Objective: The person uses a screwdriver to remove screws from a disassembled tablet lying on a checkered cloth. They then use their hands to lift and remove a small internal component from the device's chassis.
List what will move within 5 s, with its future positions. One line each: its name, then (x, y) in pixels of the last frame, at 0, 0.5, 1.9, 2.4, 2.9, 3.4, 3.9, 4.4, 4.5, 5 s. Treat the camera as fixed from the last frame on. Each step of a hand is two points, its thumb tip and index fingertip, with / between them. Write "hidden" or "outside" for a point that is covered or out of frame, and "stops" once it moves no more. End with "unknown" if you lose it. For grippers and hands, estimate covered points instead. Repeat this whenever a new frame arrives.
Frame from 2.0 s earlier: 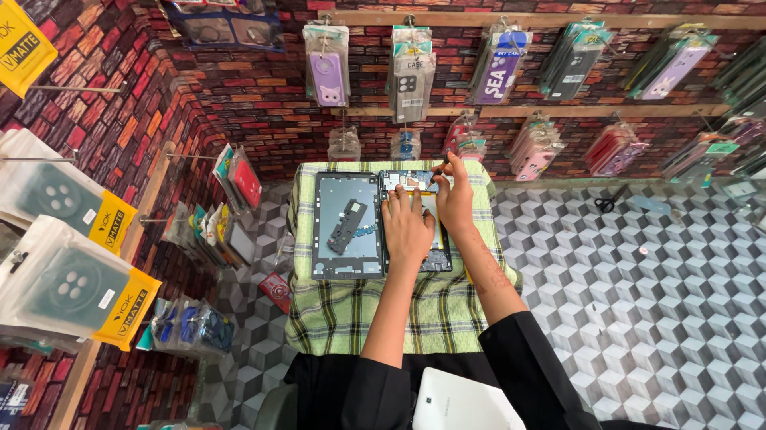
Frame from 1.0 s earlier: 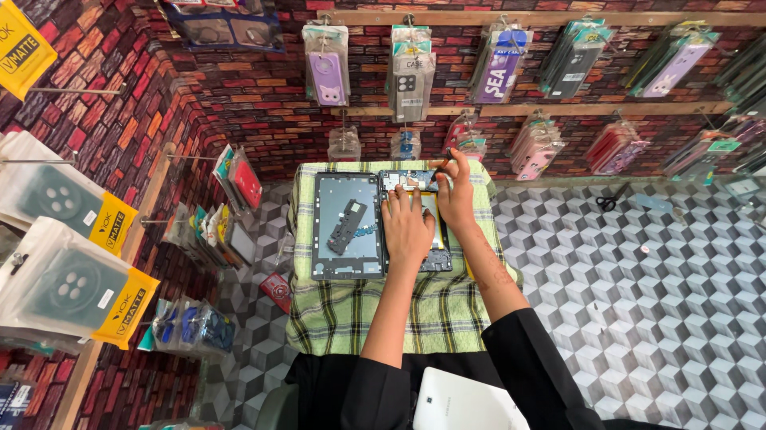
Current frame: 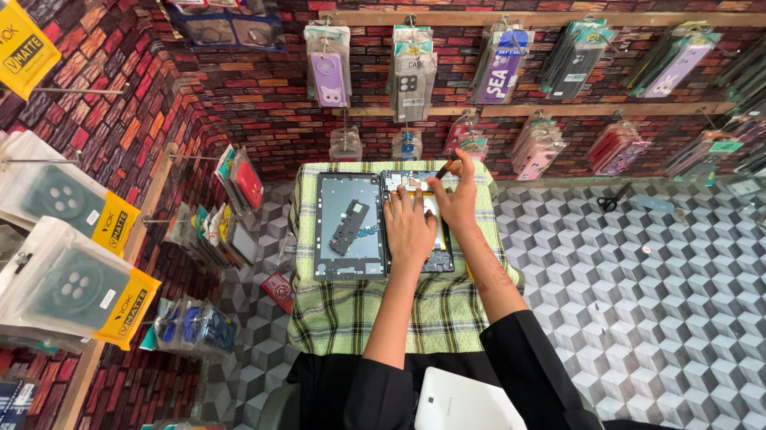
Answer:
orange and black precision screwdriver: (444, 170) (441, 167) (439, 170) (437, 170) (442, 170) (459, 167) (454, 158) (399, 172) (385, 180) (401, 170)
left hand: (431, 215)/(416, 187) (429, 215)/(415, 187) (427, 214)/(413, 187) (428, 213)/(414, 187) (429, 215)/(414, 186) (429, 213)/(415, 188) (428, 212)/(395, 191) (428, 211)/(407, 188) (429, 211)/(414, 198) (426, 206)/(418, 197)
right hand: (436, 176)/(460, 152) (436, 176)/(454, 151) (440, 175)/(451, 157) (440, 176)/(449, 155) (442, 173)/(460, 153) (451, 169)/(481, 156) (448, 158)/(478, 144) (388, 178)/(412, 153) (381, 185)/(405, 156) (393, 178)/(412, 153)

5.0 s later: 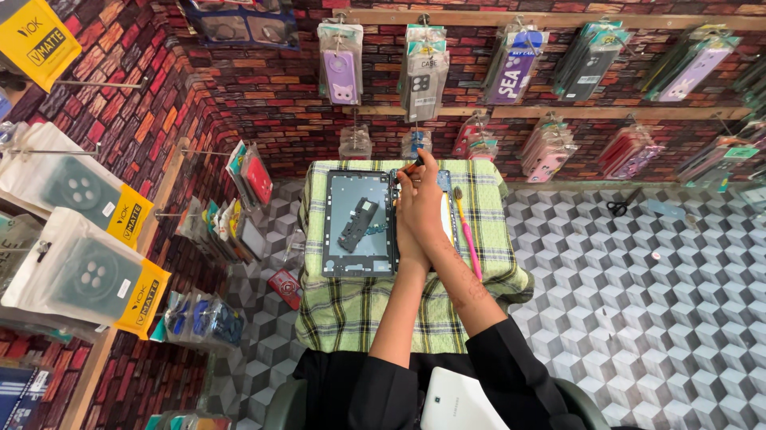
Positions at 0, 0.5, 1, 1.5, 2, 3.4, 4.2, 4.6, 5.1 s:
orange and black precision screwdriver: (410, 168) (411, 168) (412, 169) (413, 169) (416, 168) (427, 171) stops
right hand: (402, 176)/(422, 152) (403, 176)/(421, 152) (402, 176)/(422, 152) (402, 176)/(422, 153) (407, 173)/(428, 152) (417, 169)/(442, 156) stops

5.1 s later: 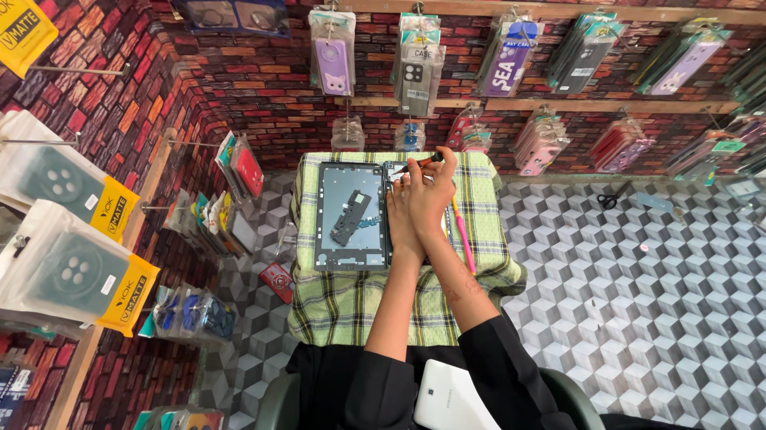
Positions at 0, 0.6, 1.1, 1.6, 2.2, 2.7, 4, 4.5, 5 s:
orange and black precision screwdriver: (421, 162) (417, 164) (417, 163) (416, 163) (416, 164) (417, 164) (396, 149) stops
right hand: (411, 162)/(436, 148) (409, 162)/(432, 146) (409, 163)/(432, 148) (408, 164)/(432, 148) (408, 164)/(431, 148) (408, 164)/(432, 148) (392, 159)/(403, 134) stops

